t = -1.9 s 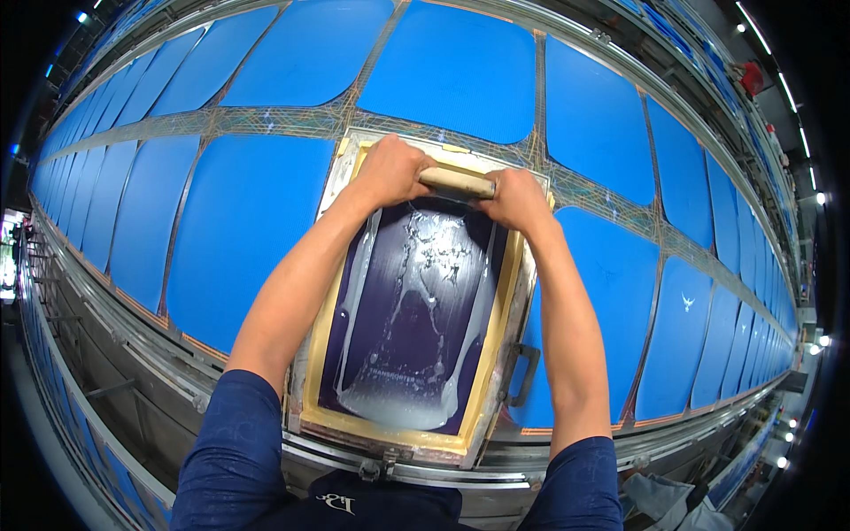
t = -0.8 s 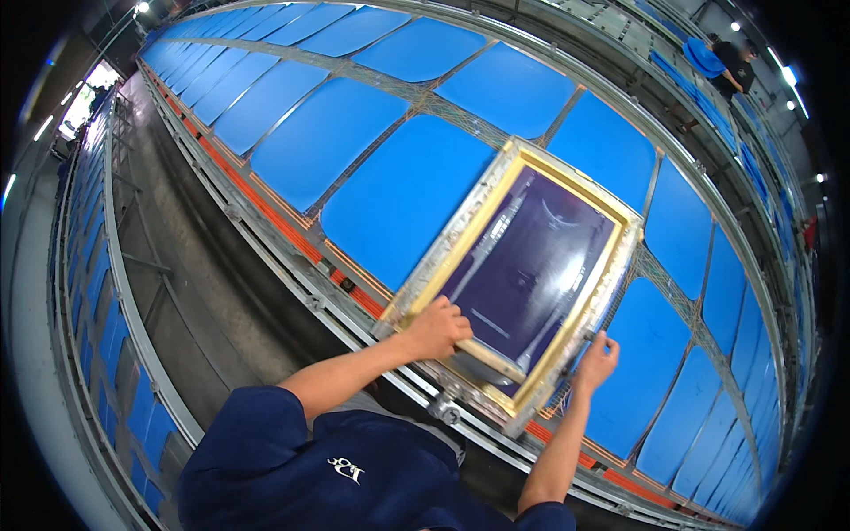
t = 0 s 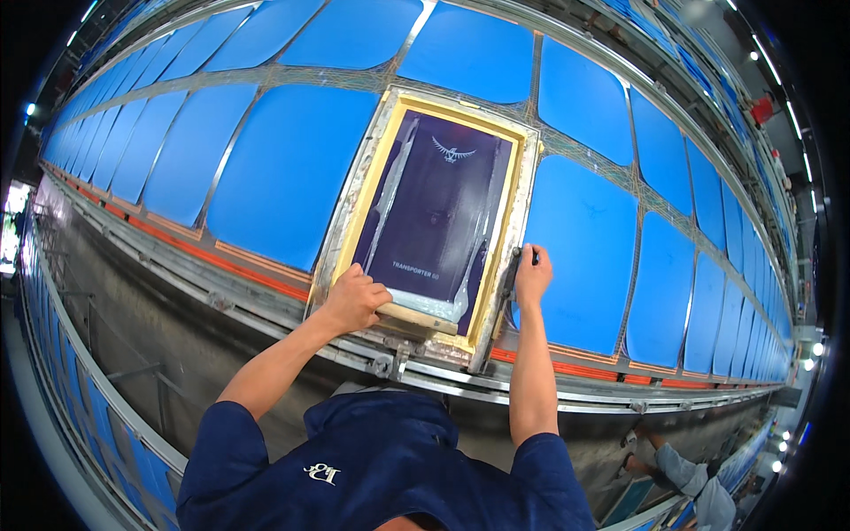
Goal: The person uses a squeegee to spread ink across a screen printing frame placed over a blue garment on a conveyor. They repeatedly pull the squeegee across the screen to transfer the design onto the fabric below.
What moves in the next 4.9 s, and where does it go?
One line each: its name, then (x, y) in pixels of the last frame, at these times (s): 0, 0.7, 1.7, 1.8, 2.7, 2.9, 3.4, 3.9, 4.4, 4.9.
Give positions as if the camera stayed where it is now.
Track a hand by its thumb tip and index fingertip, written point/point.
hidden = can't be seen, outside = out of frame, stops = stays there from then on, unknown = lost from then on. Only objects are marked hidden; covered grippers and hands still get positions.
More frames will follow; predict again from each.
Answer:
wooden-handled squeegee: (409, 315) (465, 126) (467, 138) (468, 121) (420, 306) (429, 312) (329, 270) (268, 277) (327, 116) (334, 113)
screen printing frame with purple mesh: (433, 219) (430, 219) (430, 219) (430, 219) (430, 219) (443, 222) (354, 184) (303, 182) stops
left hand: (375, 311)/(385, 298) (447, 135)/(446, 119) (443, 147)/(445, 131) (448, 129)/(450, 114) (386, 306)/(396, 295) (392, 310)/(398, 300) (298, 270)/(302, 261) (244, 274)/(247, 265) (307, 127)/(304, 114) (313, 123)/(314, 111)
right hand: (528, 243)/(529, 245) (480, 144)/(491, 136) (481, 156)/(490, 147) (483, 140)/(492, 132) (488, 271)/(501, 261) (537, 250)/(540, 256) (445, 210)/(446, 220) (398, 198)/(403, 208) (378, 144)/(390, 141) (347, 127)/(357, 120)

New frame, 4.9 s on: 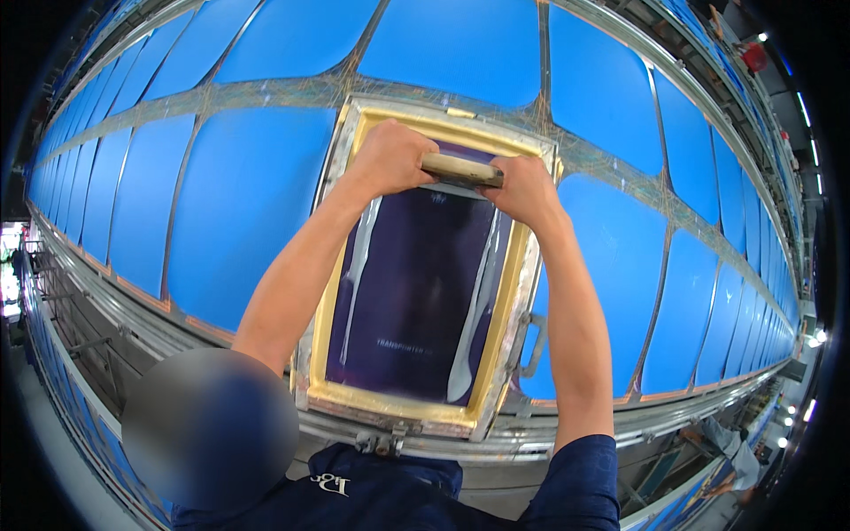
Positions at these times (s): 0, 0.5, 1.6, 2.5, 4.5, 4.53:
wooden-handled squeegee: (458, 170) (416, 376) (424, 347) (335, 366) (241, 335) (241, 334)
screen printing frame with purple mesh: (425, 265) (425, 265) (425, 265) (350, 231) (267, 227) (267, 227)
left hand: (427, 184)/(425, 164) (386, 375)/(387, 366) (390, 345)/(392, 336) (303, 365)/(303, 359) (220, 326)/(216, 321) (221, 328)/(217, 322)
right hand: (482, 194)/(493, 183) (452, 381)/(451, 367) (455, 355)/(457, 338) (482, 274)/(479, 285) (271, 344)/(263, 326) (269, 344)/(262, 328)

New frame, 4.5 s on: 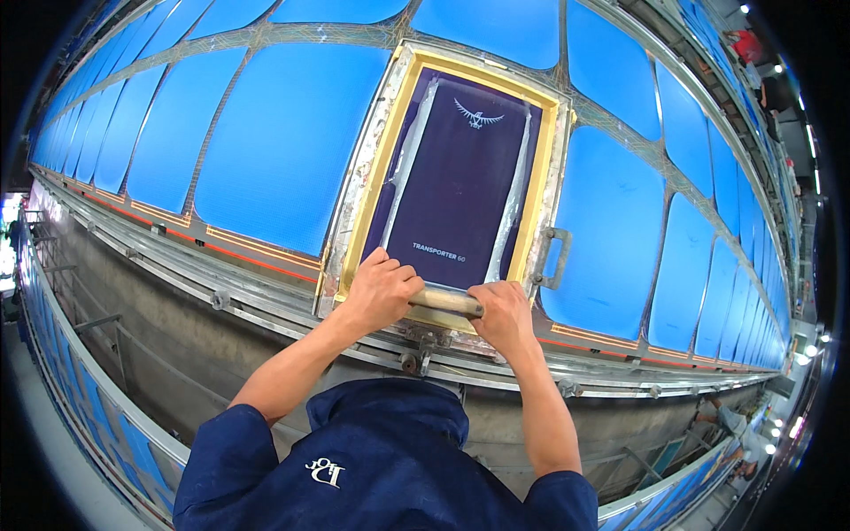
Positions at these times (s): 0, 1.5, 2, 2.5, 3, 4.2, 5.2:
wooden-handled squeegee: (442, 300) (447, 295) (420, 325) (254, 273) (264, 233) (269, 218) (329, 59)
screen printing frame with purple mesh: (460, 190) (460, 190) (449, 189) (301, 151) stops
left hand: (408, 294)/(411, 287) (405, 294)/(416, 284) (376, 318)/(390, 309) (230, 274)/(233, 262) (236, 230)/(238, 218) (247, 213)/(243, 208) (310, 72)/(311, 57)
right hand: (473, 310)/(473, 292) (547, 232)/(558, 230) (566, 214)/(560, 222) (405, 165)/(408, 175) (401, 178)/(405, 187) (294, 232)/(294, 212) (342, 74)/(357, 65)

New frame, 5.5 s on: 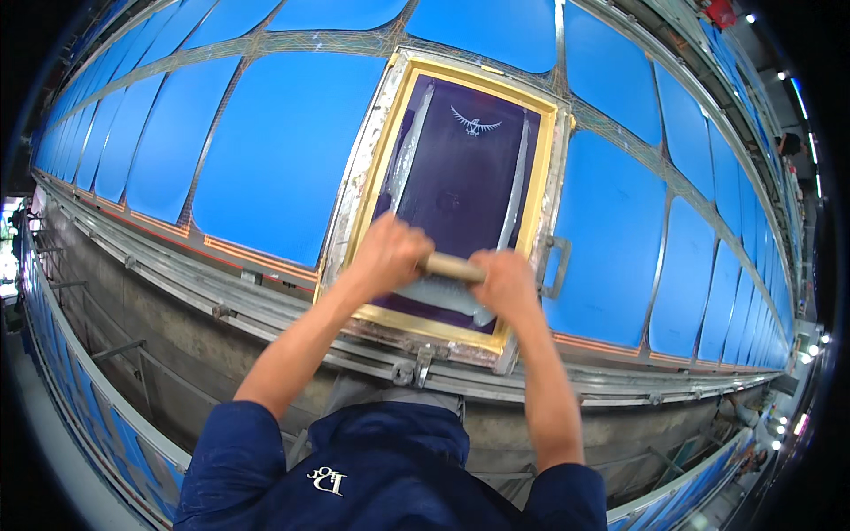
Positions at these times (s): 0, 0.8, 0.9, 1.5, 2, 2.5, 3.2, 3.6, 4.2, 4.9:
wooden-handled squeegee: (450, 267) (416, 311) (365, 288) (251, 272) (323, 84) (332, 55) (270, 220) (340, 46) (289, 174) (255, 259)
screen printing frame with purple mesh: (454, 202) (437, 178) (388, 161) (294, 160) (303, 157) stops
left hand: (419, 262)/(421, 254) (373, 305)/(375, 299) (325, 284)/(330, 277) (227, 273)/(226, 262) (297, 100)/(292, 87) (315, 67)/(315, 54) (250, 215)/(244, 209) (320, 57)/(317, 46) (267, 179)/(261, 171) (238, 262)/(235, 253)
right hand: (467, 279)/(477, 265) (563, 214)/(562, 225) (517, 199)/(518, 208) (402, 170)/(410, 180) (392, 166)/(411, 163) (343, 69)/(358, 59) (294, 231)/(295, 216) (351, 61)/(365, 51) (307, 191)/(313, 178) (414, 168)/(417, 183)

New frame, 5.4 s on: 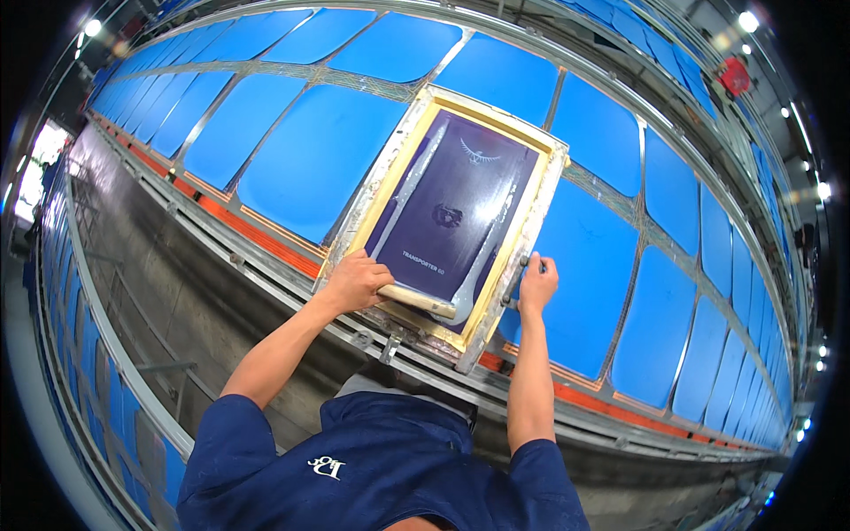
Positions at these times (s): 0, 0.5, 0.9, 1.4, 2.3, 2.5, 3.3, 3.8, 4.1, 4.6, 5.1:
wooden-handled squeegee: (412, 297) (412, 287) (487, 153) (478, 158) (488, 143) (490, 133) (414, 290) (392, 281) (294, 227) (291, 227) (374, 104)
screen printing frame with purple mesh: (452, 219) (442, 222) (443, 225) (443, 225) (443, 225) (443, 225) (443, 225) (432, 205) (345, 172) (339, 175) (336, 177)
left hand: (381, 298)/(390, 287) (381, 281)/(390, 268) (463, 156)/(461, 141) (462, 162)/(461, 149) (467, 148)/(470, 134) (474, 138)/(473, 125) (383, 290)/(395, 273) (351, 271)/(361, 263) (273, 226)/(280, 216) (273, 223)/(277, 212) (359, 112)/(357, 101)
right hand: (537, 255)/(535, 263) (525, 259)/(524, 267) (530, 179)/(542, 173) (490, 175)/(500, 170) (498, 160)/(508, 155) (499, 150)/(509, 145) (494, 264)/(509, 262) (516, 240)/(512, 249) (415, 198)/(416, 207) (407, 203)/(409, 214) (392, 322)/(403, 315)

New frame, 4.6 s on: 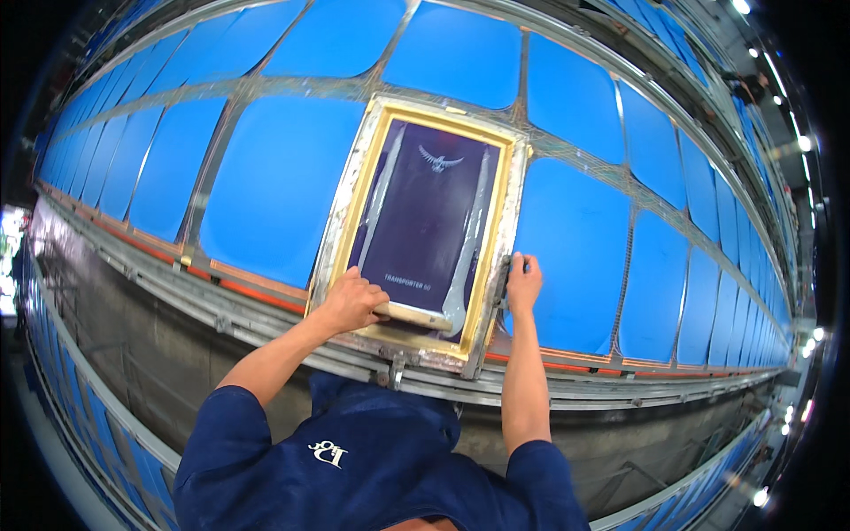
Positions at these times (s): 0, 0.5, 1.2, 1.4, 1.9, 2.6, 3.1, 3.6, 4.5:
wooden-handled squeegee: (406, 313) (454, 135) (410, 298) (452, 300) (403, 276) (376, 243) (384, 178) (442, 201) (434, 203)
left hand: (377, 312)/(380, 299) (438, 147)/(429, 131) (390, 279)/(406, 281) (441, 280)/(457, 290) (380, 268)/(386, 262) (378, 269)/(364, 263) (382, 205)/(370, 199) (417, 213)/(414, 205) (411, 206)/(408, 197)
right hand: (518, 253)/(517, 261) (526, 371)/(535, 362) (519, 370)/(525, 364) (518, 371)/(523, 365) (517, 371)/(521, 366) (517, 371)/(521, 366) (518, 370)/(521, 366) (547, 276)/(554, 264) (454, 217)/(461, 208)

